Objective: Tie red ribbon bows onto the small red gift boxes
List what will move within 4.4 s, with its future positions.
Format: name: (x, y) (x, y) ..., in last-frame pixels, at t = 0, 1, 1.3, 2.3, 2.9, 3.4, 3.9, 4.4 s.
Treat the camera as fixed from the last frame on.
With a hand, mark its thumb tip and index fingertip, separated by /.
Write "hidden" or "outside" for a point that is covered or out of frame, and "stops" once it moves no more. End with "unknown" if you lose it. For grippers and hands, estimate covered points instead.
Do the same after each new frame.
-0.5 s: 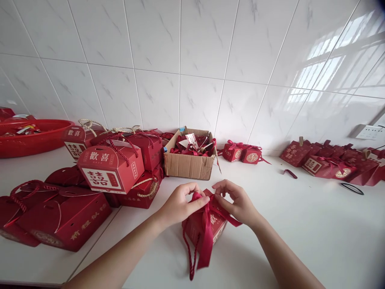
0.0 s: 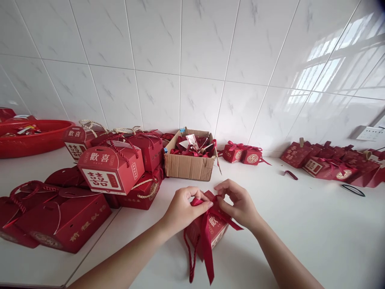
small red gift box with ribbon bow: (206, 227) (204, 226) (205, 225) (201, 223) (202, 223) (199, 222) (241, 168) (262, 172)
left hand: (211, 203)/(197, 208) (210, 201)/(201, 206) (211, 203)/(191, 207) (209, 204)/(195, 200) (203, 189)/(194, 196) (187, 175)/(187, 184) (192, 180)/(189, 184) (189, 180)/(190, 185)
right hand: (220, 199)/(215, 192) (215, 199)/(211, 198) (219, 194)/(216, 194) (219, 198)/(221, 201) (229, 187)/(218, 186) (212, 245)/(206, 183) (242, 176)/(266, 165) (245, 178)/(274, 176)

